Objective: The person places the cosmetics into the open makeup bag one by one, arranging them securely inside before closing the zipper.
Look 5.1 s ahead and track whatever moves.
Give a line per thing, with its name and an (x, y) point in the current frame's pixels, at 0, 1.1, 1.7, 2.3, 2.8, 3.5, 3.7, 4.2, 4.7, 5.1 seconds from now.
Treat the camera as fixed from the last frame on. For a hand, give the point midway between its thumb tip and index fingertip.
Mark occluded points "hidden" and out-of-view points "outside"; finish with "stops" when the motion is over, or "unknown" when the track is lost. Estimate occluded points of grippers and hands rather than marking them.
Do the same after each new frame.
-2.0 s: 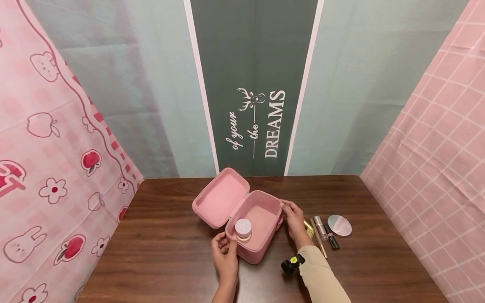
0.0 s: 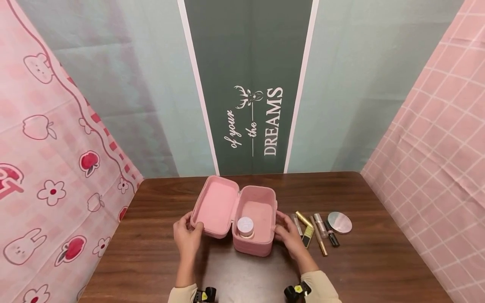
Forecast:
round mirrored compact: (339, 222) (339, 222) (339, 222) (339, 222) (339, 222) (339, 221) (338, 221) (341, 221) (337, 220) (321, 215)
left hand: (198, 222) (205, 230) stops
right hand: (280, 222) (285, 220) (316, 227) (342, 227) (353, 227) (349, 226) (349, 227) (351, 226) (348, 226) (330, 218)

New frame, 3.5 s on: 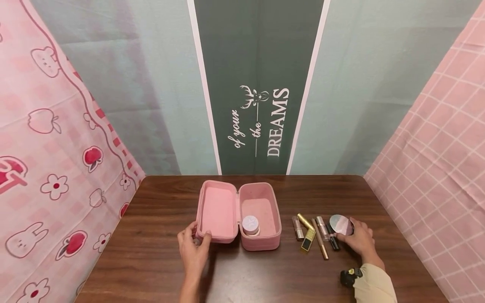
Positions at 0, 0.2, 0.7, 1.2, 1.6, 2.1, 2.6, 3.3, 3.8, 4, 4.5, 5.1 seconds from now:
round mirrored compact: (341, 225) (341, 225) (343, 225) (340, 224) (324, 218) (304, 205) (288, 199) (267, 195) (253, 197) (252, 196) (250, 201) (252, 208)
right hand: (351, 230) (351, 231) (353, 230) (350, 230) (333, 221) (312, 208) (296, 200) (275, 197) (261, 198) (259, 199) (255, 204) (251, 202)

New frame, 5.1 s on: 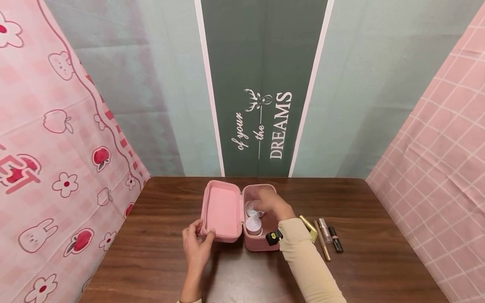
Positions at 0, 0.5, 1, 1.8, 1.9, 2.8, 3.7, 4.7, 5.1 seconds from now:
black and gold rectangular lipstick: (313, 237) hidden hidden hidden hidden (310, 242) (313, 238) (316, 230) (314, 220)
right hand: (254, 202) (264, 211) (277, 217) (300, 228) (301, 230) (312, 240) (320, 245) (323, 234) (322, 223)

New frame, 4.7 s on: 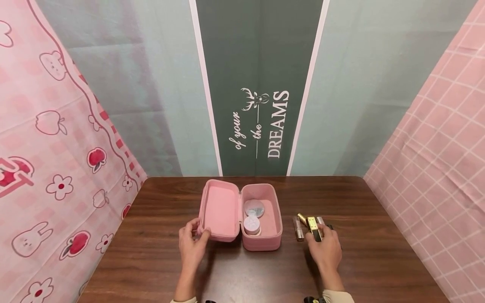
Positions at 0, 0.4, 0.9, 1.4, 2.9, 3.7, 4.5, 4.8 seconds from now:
black and gold rectangular lipstick: (314, 229) (312, 219) (300, 208) (284, 199) (270, 208) stops
right hand: (321, 232) (320, 222) (308, 211) (292, 203) (278, 197) (281, 204) (301, 218) (304, 224)

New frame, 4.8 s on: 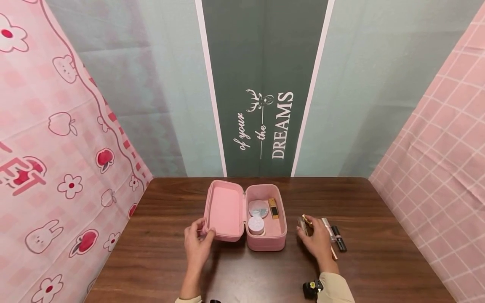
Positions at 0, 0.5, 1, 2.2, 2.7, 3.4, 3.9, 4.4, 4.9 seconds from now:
clear pink lip gloss tube: (303, 226) (304, 226) (302, 225) (307, 217) (297, 207) (281, 198) (273, 197) (270, 202) (265, 211)
right hand: (308, 225) (309, 228) (308, 227) (313, 219) (302, 208) (286, 199) (280, 196) stops

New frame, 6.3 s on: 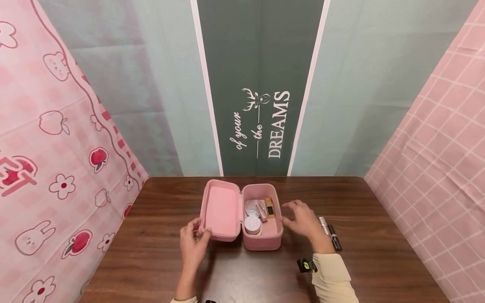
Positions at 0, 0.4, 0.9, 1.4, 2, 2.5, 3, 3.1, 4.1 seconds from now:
slim gold lipstick tube: (308, 221) (308, 221) (308, 221) (308, 221) (305, 218) (303, 219) (304, 214) (305, 214) (292, 201)
right hand: (288, 215) (295, 217) (303, 220) (308, 219) (313, 222) (309, 222) (309, 214) (309, 214) (297, 201)

